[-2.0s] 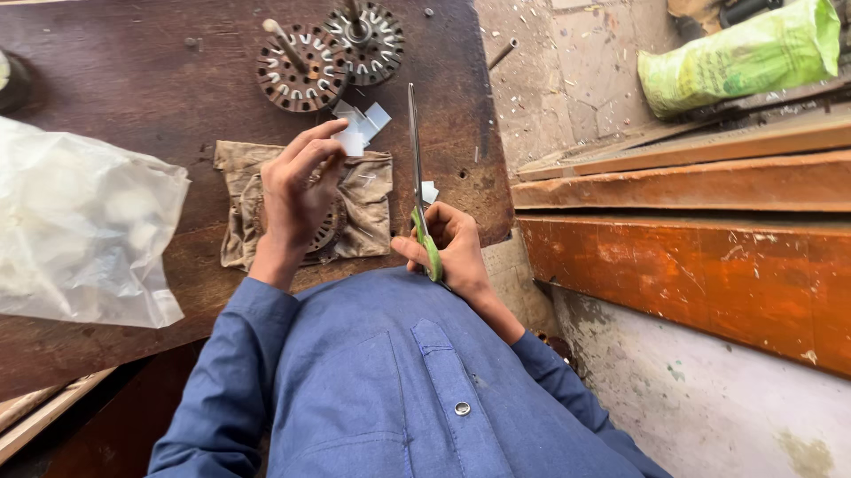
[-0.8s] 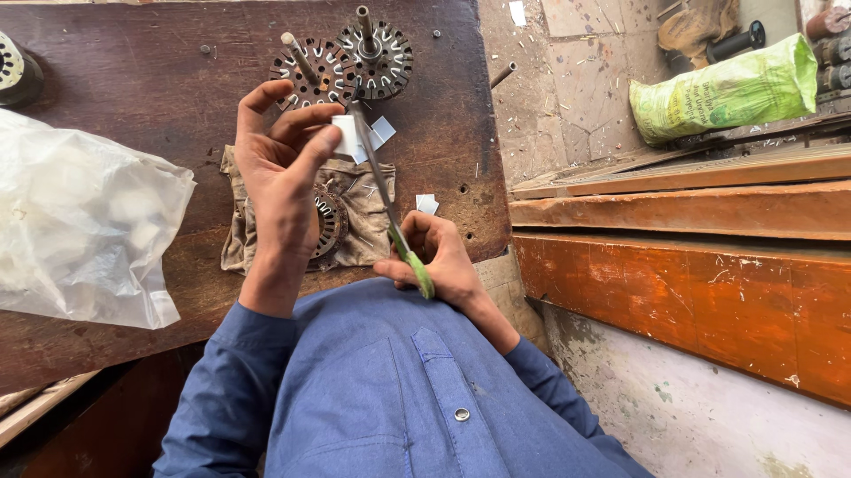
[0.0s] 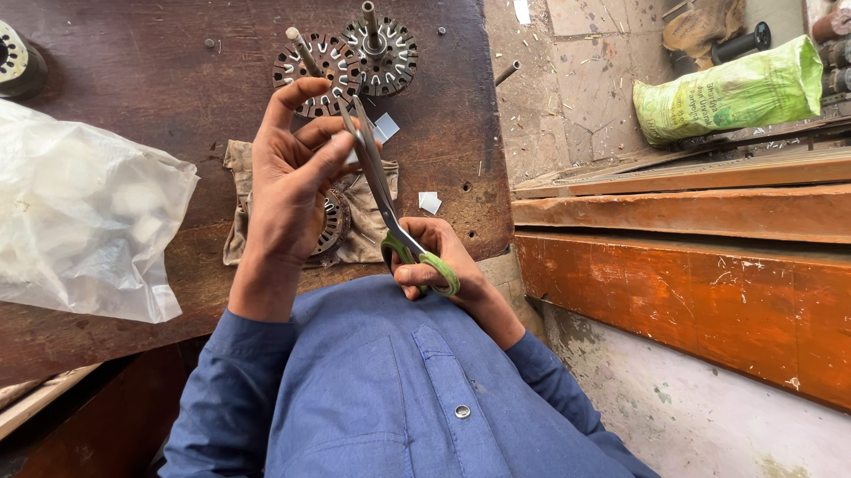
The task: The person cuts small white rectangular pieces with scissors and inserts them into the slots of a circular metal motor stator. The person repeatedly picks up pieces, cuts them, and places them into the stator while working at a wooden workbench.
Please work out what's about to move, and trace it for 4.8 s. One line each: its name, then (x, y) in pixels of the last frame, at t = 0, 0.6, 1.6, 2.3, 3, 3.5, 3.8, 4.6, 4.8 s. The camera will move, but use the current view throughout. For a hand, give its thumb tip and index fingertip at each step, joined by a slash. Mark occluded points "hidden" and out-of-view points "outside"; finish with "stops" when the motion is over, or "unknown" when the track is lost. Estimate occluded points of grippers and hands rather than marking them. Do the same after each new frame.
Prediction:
green-handled scissors: (387, 212) (385, 214) (383, 214) (383, 215) (397, 212) (480, 231) (439, 216) stops
small white insulation piece: (352, 137) (338, 135) (329, 131) (332, 138) (372, 144) (440, 179) stops
left hand: (347, 139)/(322, 88) (345, 133)/(306, 75) (343, 129)/(290, 64) (348, 136)/(291, 72) (356, 132)/(320, 77) (373, 162)/(357, 154) (354, 150)/(340, 145) (351, 159)/(347, 147) (351, 156)/(349, 138)
right hand: (397, 276)/(393, 254) (396, 274)/(392, 254) (392, 273)/(393, 256) (389, 275)/(395, 259) (394, 272)/(406, 255) (448, 261)/(461, 264) (414, 246)/(439, 252) stops

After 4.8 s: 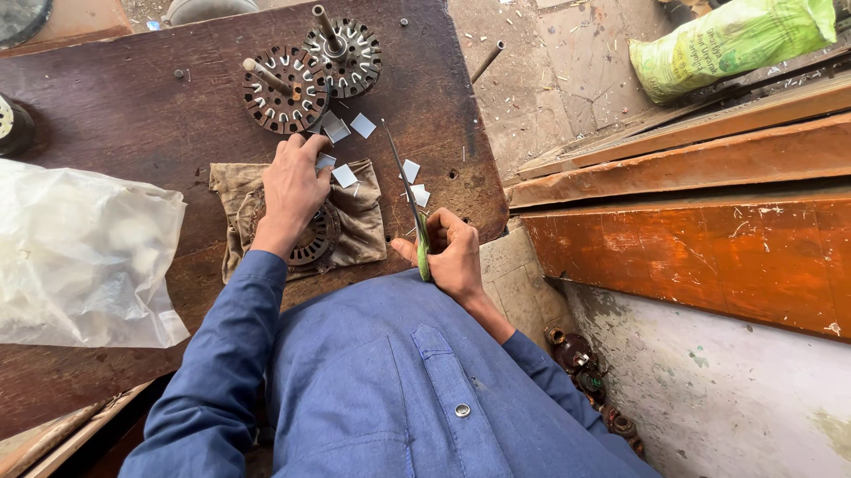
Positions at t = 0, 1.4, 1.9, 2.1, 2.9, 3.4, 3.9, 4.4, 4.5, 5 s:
green-handled scissors: (414, 210) (420, 207) (415, 205) (413, 206) (372, 225) (366, 219) stops
small white insulation piece: (324, 162) (293, 163) (296, 162) (290, 168) (319, 135) (316, 140) (299, 145) stops
left hand: (331, 166)/(325, 149) (281, 156)/(267, 158) (302, 170)/(298, 150) (298, 171)/(295, 155) (311, 138)/(294, 95) (321, 146)/(293, 100) (315, 149)/(267, 106) (309, 149)/(258, 105) (310, 148)/(259, 103) (308, 148)/(252, 106)
right hand: (395, 242)/(423, 242) (399, 237)/(425, 238) (396, 240)/(423, 240) (393, 242)/(421, 242) (378, 277)/(370, 243) (382, 273)/(374, 253) (381, 277)/(375, 259) (380, 276)/(378, 258) (380, 277)/(378, 258) (375, 273)/(378, 256)

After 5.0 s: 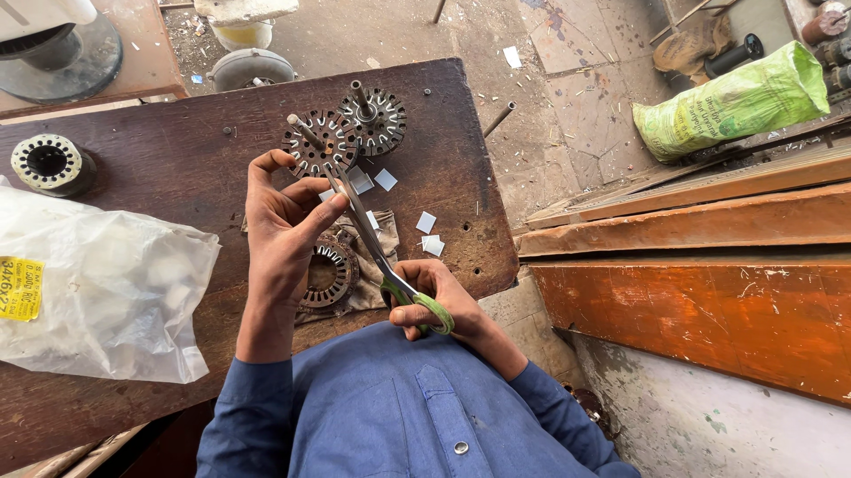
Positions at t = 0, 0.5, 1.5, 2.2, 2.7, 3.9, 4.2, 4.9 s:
green-handled scissors: (382, 263) (381, 264) (465, 268) (411, 258) (407, 257) (403, 270) (400, 271) (395, 268)
small white insulation piece: (328, 195) (328, 197) (444, 256) stops
small white insulation piece: (371, 220) (371, 220) (372, 217) (368, 205) (385, 201) (361, 198) (358, 195) (346, 202)
left hand: (339, 199)/(292, 160) (339, 201)/(293, 163) (388, 229)/(377, 205) (358, 216)/(362, 207) (374, 215)/(369, 178) (349, 193)/(330, 152) (359, 198)/(336, 151) (342, 199)/(333, 155)
right hand: (392, 317)/(394, 299) (390, 315)/(395, 300) (442, 303)/(458, 302) (401, 304)/(419, 293) (395, 304)/(415, 294) (409, 322)/(410, 302) (410, 324)/(408, 302) (413, 323)/(402, 301)

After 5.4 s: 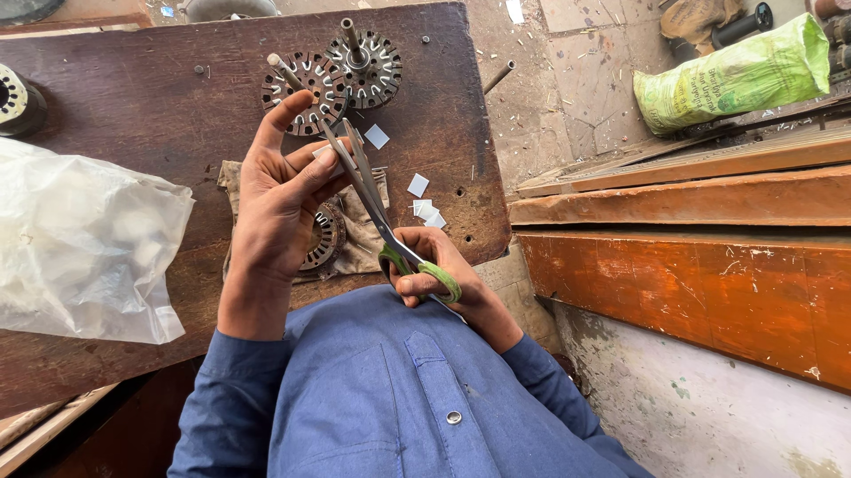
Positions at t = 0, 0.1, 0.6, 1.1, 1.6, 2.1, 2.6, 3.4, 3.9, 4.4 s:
green-handled scissors: (383, 228) (383, 228) (381, 230) (382, 232) (380, 232) (377, 232) (413, 229) (414, 221) (410, 225) (406, 226)
small white insulation piece: (323, 153) (322, 154) (319, 153) (320, 152) (320, 154) (316, 156) (379, 153) stops
left hand: (329, 151)/(306, 97) (329, 151)/(304, 98) (333, 156)/(297, 90) (335, 155)/(292, 92) (336, 158)/(297, 100) (335, 160)/(293, 99) (377, 154)/(365, 123) (382, 160)/(385, 143) stops
right hand: (399, 289)/(390, 265) (398, 287)/(390, 266) (396, 290)/(392, 267) (394, 288)/(392, 266) (390, 291)/(394, 268) (384, 296)/(394, 272) (405, 275)/(411, 264) (437, 268)/(419, 237) (429, 277)/(411, 247) (425, 274)/(417, 243)

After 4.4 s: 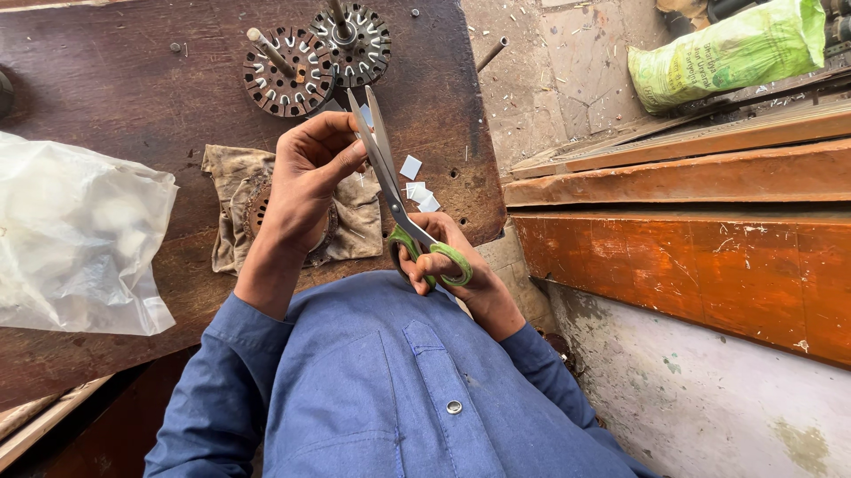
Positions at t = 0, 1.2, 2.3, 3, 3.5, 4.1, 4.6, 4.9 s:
green-handled scissors: (398, 211) (413, 213) (461, 173) (537, 193) (545, 137) (538, 117) (558, 107) (556, 100)
small white insulation piece: (362, 138) (366, 140) (434, 193) (450, 170) stops
small white insulation piece: (367, 116) (367, 116) (367, 116) (367, 116) (370, 115) (378, 112) (507, 51) (503, 40)
left hand: (368, 146)/(371, 128) (361, 141)/(362, 125) (424, 203)/(428, 191) (410, 118)/(396, 103) (384, 114)/(366, 109) (389, 107)/(378, 106) (525, 27)/outside (518, 4)/outside
right hand: (419, 260)/(410, 229) (417, 277)/(408, 262) (437, 202)/(460, 196) (524, 224)/(538, 216) (531, 154)/(543, 155) (533, 149)/(541, 140) (620, 143)/(538, 147) (623, 137)/(538, 143)

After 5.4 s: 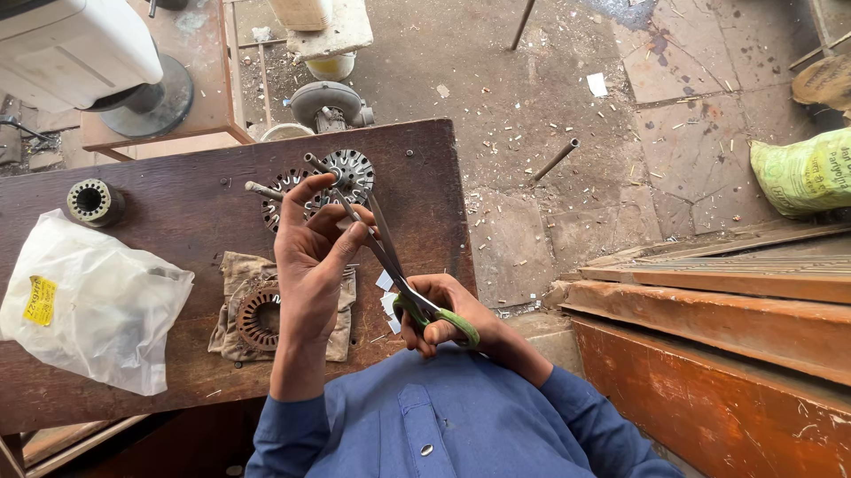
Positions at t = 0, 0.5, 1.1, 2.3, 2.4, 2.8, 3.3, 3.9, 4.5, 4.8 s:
green-handled scissors: (400, 281) (393, 287) (390, 289) (394, 289) (394, 290) (393, 288) (393, 287) (392, 287) (401, 294) (403, 313)
small white insulation piece: (350, 223) (335, 231) (328, 233) (329, 233) (329, 234) (329, 234) (329, 235) (328, 235) (341, 240) (339, 248)
left hand: (361, 227)/(333, 181) (348, 232)/(309, 181) (342, 233)/(307, 188) (344, 231)/(307, 198) (344, 231)/(307, 198) (343, 229)/(306, 199) (343, 228)/(310, 196) (343, 230)/(309, 201) (333, 236)/(309, 197) (330, 248)/(311, 211)
right hand: (429, 338)/(402, 311) (422, 347)/(401, 318) (412, 346)/(410, 323) (421, 343)/(411, 325) (421, 343)/(411, 325) (418, 343)/(412, 323) (416, 342)/(416, 322) (414, 344)/(415, 325) (440, 350)/(409, 327) (434, 381)/(411, 346)

